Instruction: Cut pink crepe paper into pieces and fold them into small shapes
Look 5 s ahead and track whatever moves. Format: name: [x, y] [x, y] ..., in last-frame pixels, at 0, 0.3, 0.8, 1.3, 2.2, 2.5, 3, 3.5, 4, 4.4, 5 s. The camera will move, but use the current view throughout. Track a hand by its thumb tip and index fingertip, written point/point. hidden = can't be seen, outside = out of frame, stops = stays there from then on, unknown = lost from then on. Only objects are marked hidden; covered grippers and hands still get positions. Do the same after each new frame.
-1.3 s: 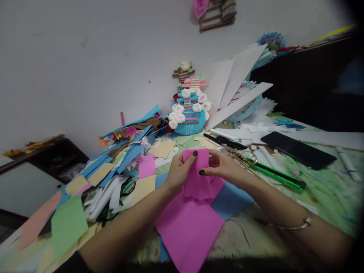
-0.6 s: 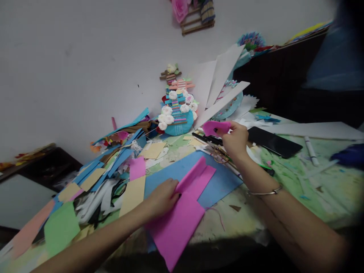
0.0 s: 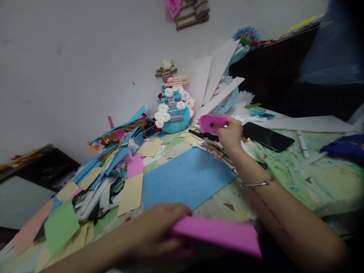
large pink crepe paper sheet: [216, 235] [185, 184] [150, 173] [140, 158] stops
small pink crepe paper piece: [212, 124] [210, 125] [209, 125] [182, 157] [177, 160] [175, 163] [176, 165] [174, 166] [179, 173] [179, 165] [173, 160]
left hand: [183, 236]/[189, 222] [165, 193]/[164, 189] [157, 169]/[156, 169] [177, 157]/[176, 150] [175, 162]/[175, 158] [175, 164]/[176, 160] [178, 164]/[179, 163] [176, 165]/[175, 162] [179, 172]/[179, 169] [173, 167]/[173, 161] [165, 161]/[164, 161]
right hand: [214, 126]/[214, 119] [213, 128]/[212, 120] [210, 127]/[209, 122] [181, 158]/[179, 154] [179, 163]/[178, 163] [177, 168]/[177, 166] [175, 172]/[173, 169] [193, 153]/[189, 150] [186, 150]/[182, 146] [186, 157]/[184, 154] [185, 152]/[184, 152]

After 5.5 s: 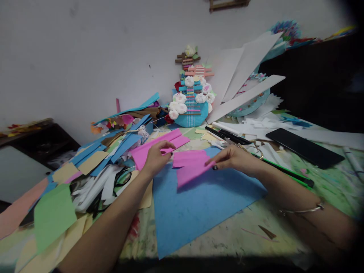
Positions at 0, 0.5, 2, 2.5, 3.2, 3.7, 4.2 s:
small pink crepe paper piece: [193, 174] [202, 182] [203, 185] [203, 180] [200, 163] stops
left hand: [176, 155]/[177, 150] [199, 200]/[195, 189] [197, 191]/[195, 181] [196, 180]/[193, 182] [191, 162]/[189, 166] [190, 162]/[189, 168] [193, 164]/[191, 169]
right hand: [213, 169]/[209, 165] [221, 185]/[218, 183] [217, 178]/[215, 173] [217, 174]/[215, 172] [212, 161]/[215, 157] [212, 162]/[213, 158] [213, 157]/[213, 152]

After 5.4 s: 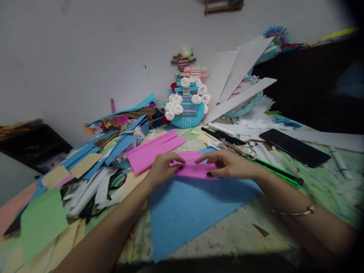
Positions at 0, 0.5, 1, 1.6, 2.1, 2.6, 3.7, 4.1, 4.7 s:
small pink crepe paper piece: [196, 171] [198, 178] [198, 185] [196, 182] [194, 178] [197, 183] [200, 181] [199, 183] [196, 182]
left hand: [179, 164]/[185, 164] [198, 189]/[196, 173] [190, 180]/[191, 180] [188, 171]/[189, 175] [185, 169]/[187, 175] [189, 175]/[194, 173] [189, 185]/[195, 188] [191, 191]/[198, 195] [194, 195]/[196, 196]
right hand: [209, 176]/[195, 164] [206, 180]/[196, 172] [204, 187]/[199, 183] [201, 183]/[195, 176] [198, 168]/[193, 166] [195, 181]/[194, 174] [216, 182]/[198, 176] [208, 183]/[202, 189] [206, 190]/[203, 194]

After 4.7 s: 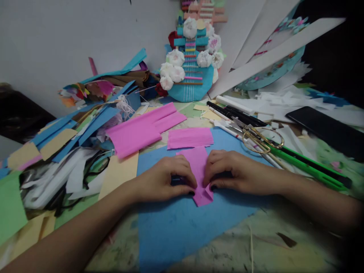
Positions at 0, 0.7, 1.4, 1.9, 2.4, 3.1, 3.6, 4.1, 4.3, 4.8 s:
left hand: [195, 192]/[198, 193] [192, 189]/[193, 190] [191, 185]/[190, 190] [192, 186]/[191, 188] [194, 187]/[192, 190] [198, 194]/[197, 195] [188, 216]/[202, 197] [186, 210]/[202, 197] [185, 208]/[203, 194] [185, 196]/[198, 188]
right hand: [211, 187]/[207, 192] [213, 186]/[213, 188] [211, 186]/[214, 188] [208, 184]/[214, 186] [209, 185]/[214, 188] [208, 184]/[214, 186] [211, 184]/[217, 188] [211, 182]/[214, 187] stops

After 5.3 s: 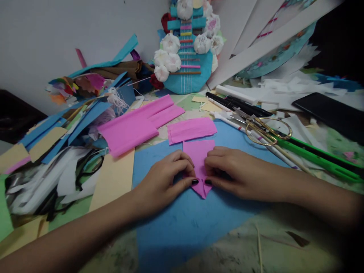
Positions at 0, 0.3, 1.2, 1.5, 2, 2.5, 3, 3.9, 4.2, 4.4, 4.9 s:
left hand: [193, 178]/[194, 182] [196, 178]/[195, 180] [195, 192]/[199, 191] [195, 193]/[200, 191] [198, 189]/[199, 186] [197, 185]/[199, 184] [197, 184]/[199, 184] [204, 210]/[205, 189] [213, 236]/[208, 190] [213, 247]/[209, 192] [211, 256]/[209, 196]
right hand: [208, 180]/[213, 182] [208, 179]/[213, 182] [208, 179]/[214, 181] [209, 179]/[215, 182] [208, 179]/[213, 182] [208, 179]/[213, 181] [208, 179]/[212, 181] [209, 176]/[211, 178] [211, 175]/[213, 178] [211, 175]/[214, 177] [214, 175]/[219, 173]

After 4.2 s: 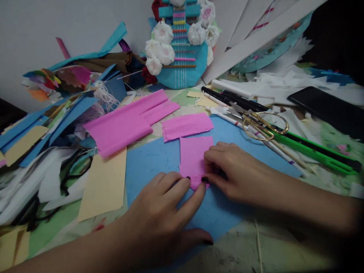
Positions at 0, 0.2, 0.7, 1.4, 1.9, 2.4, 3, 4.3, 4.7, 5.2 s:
left hand: [212, 237]/[206, 189] [211, 247]/[206, 191] [210, 257]/[207, 194] [209, 256]/[207, 194] [208, 257]/[206, 194] [192, 187]/[195, 174] [190, 175]/[190, 180] [193, 178]/[192, 181] [191, 178]/[190, 177] [191, 176]/[185, 177]
right hand: [208, 173]/[210, 175] [208, 172]/[211, 175] [211, 172]/[216, 170] [211, 174]/[219, 168] [223, 165]/[220, 166] [210, 178]/[209, 187] [218, 203]/[202, 198] [219, 218]/[193, 196] [217, 218]/[196, 197] [213, 219]/[195, 198]

